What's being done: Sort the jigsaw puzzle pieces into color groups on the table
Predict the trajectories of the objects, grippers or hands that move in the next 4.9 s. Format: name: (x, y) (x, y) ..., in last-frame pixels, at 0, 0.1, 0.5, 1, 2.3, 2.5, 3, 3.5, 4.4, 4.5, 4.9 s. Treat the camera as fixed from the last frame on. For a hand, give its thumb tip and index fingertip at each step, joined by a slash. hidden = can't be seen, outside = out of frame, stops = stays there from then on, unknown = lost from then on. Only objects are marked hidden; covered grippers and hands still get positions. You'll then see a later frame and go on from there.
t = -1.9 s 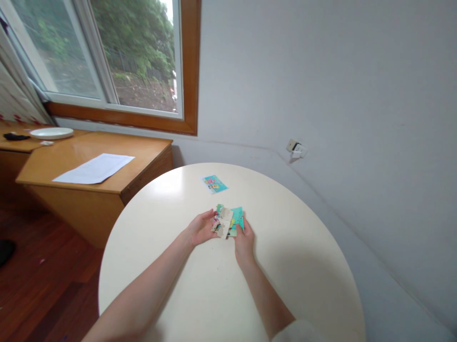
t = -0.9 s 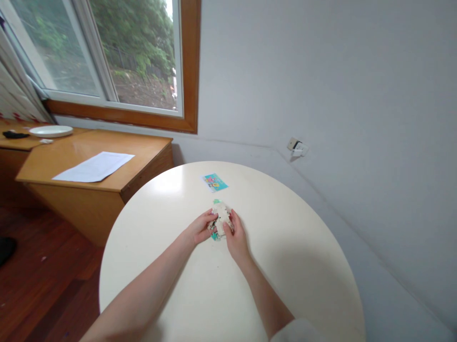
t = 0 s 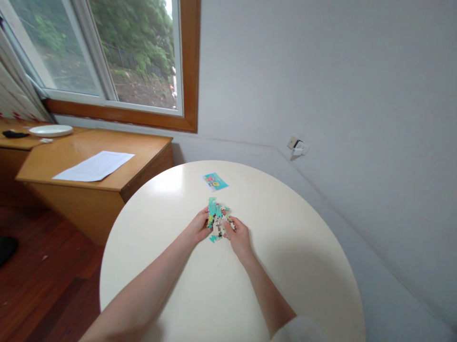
left hand: (219, 215)/(220, 207) (218, 213)/(220, 206) (215, 207)/(220, 206) (222, 214)/(219, 207) (224, 210)/(222, 213) (225, 213)/(224, 214) (229, 219)/(225, 215) (228, 218)/(222, 214) (228, 217)/(225, 211) (229, 219)/(226, 212) (231, 223)/(228, 215)
right hand: (223, 221)/(223, 218) (224, 221)/(223, 218) (224, 223)/(226, 214) (227, 220)/(225, 214) (229, 219)/(230, 217) (230, 218)/(228, 223) (228, 218)/(227, 226) (227, 219)/(230, 229) (230, 220)/(230, 227) (229, 220)/(230, 228) (230, 219)/(231, 231)

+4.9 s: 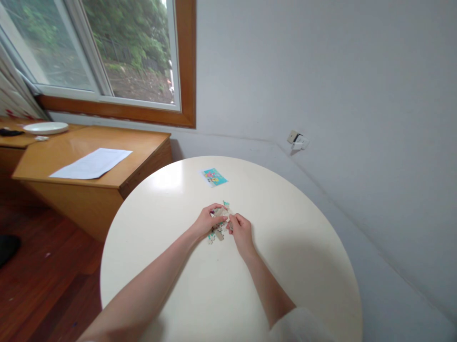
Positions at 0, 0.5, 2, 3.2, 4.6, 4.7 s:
left hand: (230, 218)/(227, 210) (229, 218)/(226, 211) (225, 209)/(223, 205) stops
right hand: (229, 214)/(230, 225) (230, 215)/(232, 225) (232, 216)/(235, 205) (233, 213)/(231, 211) (233, 213)/(232, 204) (233, 214)/(232, 205)

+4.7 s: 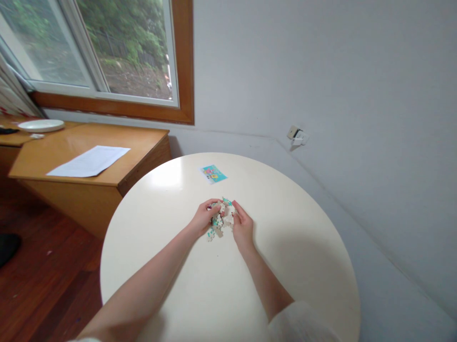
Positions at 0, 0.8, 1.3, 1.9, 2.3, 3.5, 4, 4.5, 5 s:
left hand: (225, 206)/(223, 202) (224, 205)/(222, 202) (225, 205)/(223, 202) (224, 206)/(222, 202) (224, 206)/(223, 202) (229, 210)/(232, 209) (230, 213)/(227, 215) stops
right hand: (232, 211)/(231, 201) (231, 213)/(229, 215) (236, 217)/(226, 216) (231, 214)/(227, 216) (231, 214)/(232, 225) (229, 213)/(227, 214) (233, 211)/(233, 215) (235, 210)/(233, 213) (228, 213)/(227, 213)

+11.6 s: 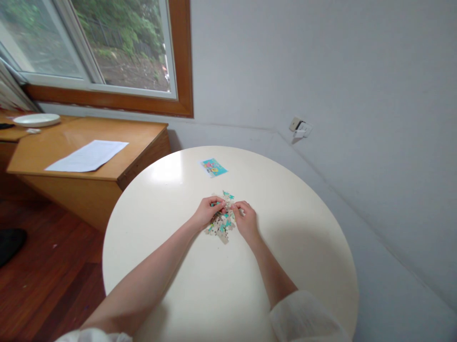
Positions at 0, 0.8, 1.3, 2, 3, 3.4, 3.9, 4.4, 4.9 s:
left hand: (228, 203)/(226, 206) (227, 201)/(227, 204) (227, 201)/(226, 204) (223, 196)/(226, 200) (215, 211)/(223, 197) (217, 214)/(227, 201) (220, 201)/(222, 195) (215, 195)/(217, 192) (215, 195)/(218, 192)
right hand: (233, 205)/(231, 211) (234, 203)/(234, 213) (234, 203)/(235, 213) (234, 203)/(236, 214) (226, 208)/(226, 214) (221, 213)/(220, 216) (228, 207)/(230, 216) (213, 235)/(211, 222) (226, 211)/(224, 205)

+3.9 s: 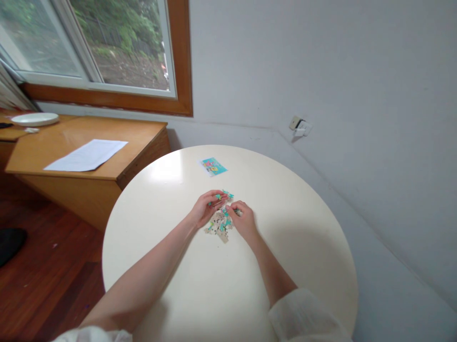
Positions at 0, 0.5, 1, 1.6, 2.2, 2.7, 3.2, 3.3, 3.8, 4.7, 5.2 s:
left hand: (220, 200)/(222, 194) (215, 194)/(217, 191) (215, 194)/(217, 191) (223, 199)/(223, 197) (231, 207)/(229, 208) (230, 206)/(230, 207) (227, 207)/(226, 209) (226, 206)/(226, 209) (227, 207)/(223, 209) (239, 226)/(239, 222) (231, 206)/(233, 210)
right hand: (227, 206)/(230, 214) (213, 234)/(211, 220) (225, 209)/(224, 203) (227, 209)/(233, 196) (228, 207)/(231, 199) (231, 205)/(226, 201) (230, 206)/(229, 202) (230, 206)/(229, 203) (236, 202)/(235, 199) (240, 203)/(237, 201) (229, 204)/(228, 204)

